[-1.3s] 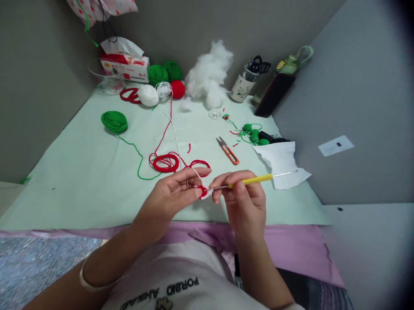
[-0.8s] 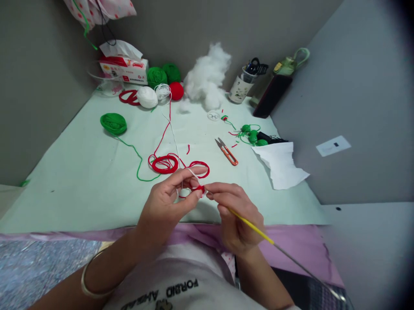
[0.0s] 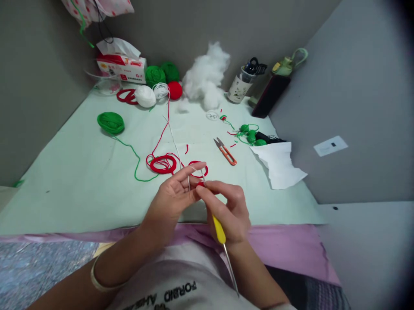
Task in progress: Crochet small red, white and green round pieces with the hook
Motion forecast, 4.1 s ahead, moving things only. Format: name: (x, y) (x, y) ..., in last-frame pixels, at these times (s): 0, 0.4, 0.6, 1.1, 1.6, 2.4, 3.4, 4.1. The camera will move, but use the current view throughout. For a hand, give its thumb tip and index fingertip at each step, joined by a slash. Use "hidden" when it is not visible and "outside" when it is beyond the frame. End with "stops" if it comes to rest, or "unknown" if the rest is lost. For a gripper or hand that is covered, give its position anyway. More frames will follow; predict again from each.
yellow-handled crochet hook: (219, 230) (245, 193) (246, 190) (248, 181) (254, 235) (249, 202) (238, 198) (237, 176)
small red and white crochet piece: (201, 185) (203, 188) (204, 190) (204, 193) (201, 189) (203, 193) (202, 190) (210, 183)
white yarn strand: (190, 172) (192, 170) (190, 169) (192, 172) (187, 169) (192, 170) (188, 168) (193, 164)
left hand: (212, 185)/(207, 164) (209, 187)/(208, 168) (209, 190)/(206, 168) (205, 187)/(208, 173) (207, 186)/(205, 168) (213, 190)/(210, 168) (212, 191)/(205, 165) (205, 180)/(206, 169)
right hand: (208, 198)/(198, 190) (223, 186)/(216, 185) (221, 186)/(214, 184) (233, 180)/(224, 184) (219, 209)/(208, 202) (218, 195)/(210, 188) (210, 189)/(207, 186) (213, 177)/(217, 173)

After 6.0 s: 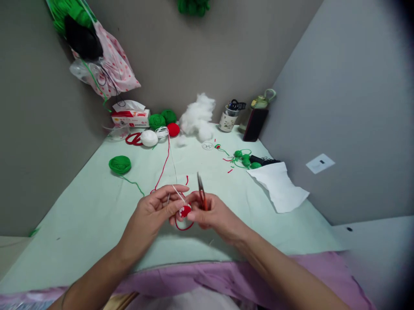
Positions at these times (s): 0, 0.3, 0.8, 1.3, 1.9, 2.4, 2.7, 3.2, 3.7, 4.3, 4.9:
yellow-handled crochet hook: (174, 224) (169, 225) (159, 226) (160, 229) hidden hidden hidden (166, 224) (166, 225) (163, 225) (170, 228)
small red and white crochet piece: (185, 211) (182, 209) (181, 205) (183, 205) (182, 205) (184, 205) (184, 205) (183, 205) (184, 205) (187, 206) (189, 202)
orange thread snips: (202, 193) (221, 186) (209, 193) (196, 210) (195, 210) (195, 213) (195, 213) (195, 213) (194, 213) (208, 190) (224, 204)
white yarn strand: (175, 189) (169, 190) (167, 191) (170, 191) (169, 191) (169, 192) (169, 192) (169, 193) (168, 195) (173, 191) (183, 191)
left hand: (188, 196)/(191, 191) (184, 199)/(184, 195) (182, 200)/(181, 194) (184, 200)/(183, 193) (183, 201)/(184, 195) (181, 202)/(184, 197) (182, 201)/(183, 198) (183, 203)/(183, 198) (182, 203)/(183, 198) (186, 201)/(186, 198) (192, 201)/(185, 206)
right hand: (186, 212)/(187, 207) (200, 194)/(201, 205) (212, 203)/(201, 190) (198, 214)/(196, 200) (199, 213)/(197, 201) (199, 216)/(196, 204) (200, 217)/(198, 204) (199, 217)/(197, 205) (199, 218)/(196, 205) (195, 201)/(192, 195) (199, 205)/(196, 212)

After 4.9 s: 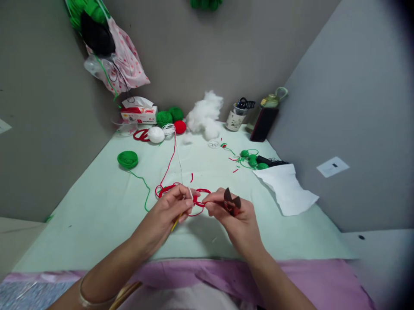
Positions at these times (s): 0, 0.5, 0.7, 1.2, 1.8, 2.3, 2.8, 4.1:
yellow-handled crochet hook: (175, 224) (171, 219) (170, 218) (174, 223) (173, 226) (192, 221) (227, 214) (242, 224)
small red and white crochet piece: (195, 200) (185, 200) (183, 197) (186, 202) (186, 201) (195, 191) (203, 204) (208, 226)
orange thread snips: (232, 203) (219, 196) (203, 209) (201, 208) (213, 194) (237, 175) stops
white yarn strand: (189, 189) (184, 185) (184, 184) (186, 189) (184, 188) (181, 185) (188, 194) (198, 205)
left hand: (197, 199)/(191, 203) (191, 195)/(179, 200) (188, 193)/(177, 198) (192, 197)/(182, 202) (189, 196)/(181, 201) (196, 192)/(192, 193) (212, 206)/(199, 210) (223, 233)/(209, 199)
right hand: (205, 203)/(202, 210) (214, 200)/(202, 203) (208, 207)/(195, 218) (198, 210)/(189, 212) (214, 193)/(208, 197) (197, 226)/(181, 219) (227, 216)/(215, 206) (219, 220)/(214, 220)

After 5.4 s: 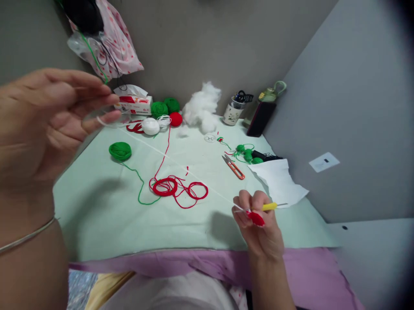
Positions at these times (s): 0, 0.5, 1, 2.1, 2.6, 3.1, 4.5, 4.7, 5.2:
yellow-handled crochet hook: (267, 207) (252, 219) (250, 248) (247, 207) (257, 202) (266, 227) (261, 233) (253, 215) (255, 207)
small red and white crochet piece: (256, 219) (221, 217) (219, 212) (213, 203) (210, 207) (210, 206) (207, 206) (214, 211) (208, 207)
white yarn strand: (175, 162) (208, 203) (208, 187) (202, 190) (201, 190) (198, 188) (199, 190) stops
right hand: (249, 209)/(253, 212) (221, 210)/(225, 213) (223, 219)/(222, 212) (225, 200)/(220, 198) (241, 199)/(230, 202) (236, 215)/(227, 212) (230, 214)/(219, 210) (231, 206)/(223, 206) (233, 203)/(223, 204)

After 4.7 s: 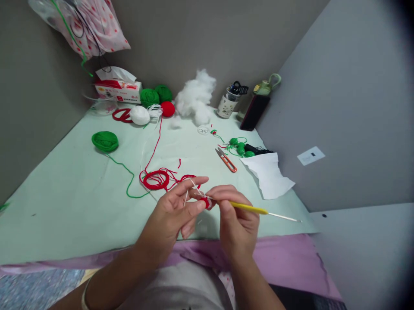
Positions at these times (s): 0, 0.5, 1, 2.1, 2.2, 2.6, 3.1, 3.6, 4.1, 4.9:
yellow-handled crochet hook: (246, 207) (248, 199) (247, 194) (254, 205) (248, 200) (245, 192) (243, 240) (243, 210) (240, 205) (225, 240)
small red and white crochet piece: (206, 203) (200, 199) (202, 201) (197, 193) (203, 199) stops
right hand: (224, 198)/(216, 198) (226, 195)/(216, 196) (232, 192)/(221, 197) (225, 197)/(217, 194) (225, 193)/(217, 194) (231, 190)/(220, 195) (212, 212)/(201, 206) (217, 198)/(208, 196) (219, 194)/(212, 194) (209, 211)/(202, 200)

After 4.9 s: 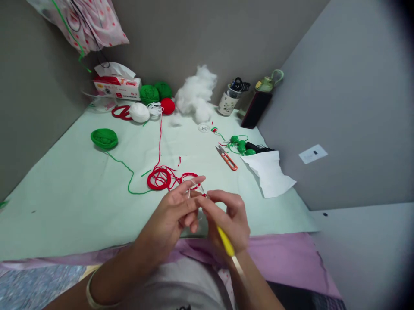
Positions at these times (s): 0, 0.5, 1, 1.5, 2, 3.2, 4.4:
yellow-handled crochet hook: (224, 239) (243, 200) (255, 211) (249, 217) (252, 201) (251, 202) (242, 204)
white yarn strand: (194, 184) (192, 181) (187, 179) (189, 179) (187, 177) (190, 182) (192, 181)
left hand: (208, 196)/(205, 177) (209, 197)/(208, 181) (207, 197)/(202, 179) (211, 202)/(204, 174) (208, 205)/(201, 172) (206, 193)/(206, 183) (211, 199)/(207, 178)
right hand: (209, 209)/(202, 198) (220, 194)/(213, 193) (231, 200)/(221, 197) (224, 203)/(215, 197) (233, 198)/(222, 200) (226, 195)/(216, 195) (221, 196)/(213, 197)

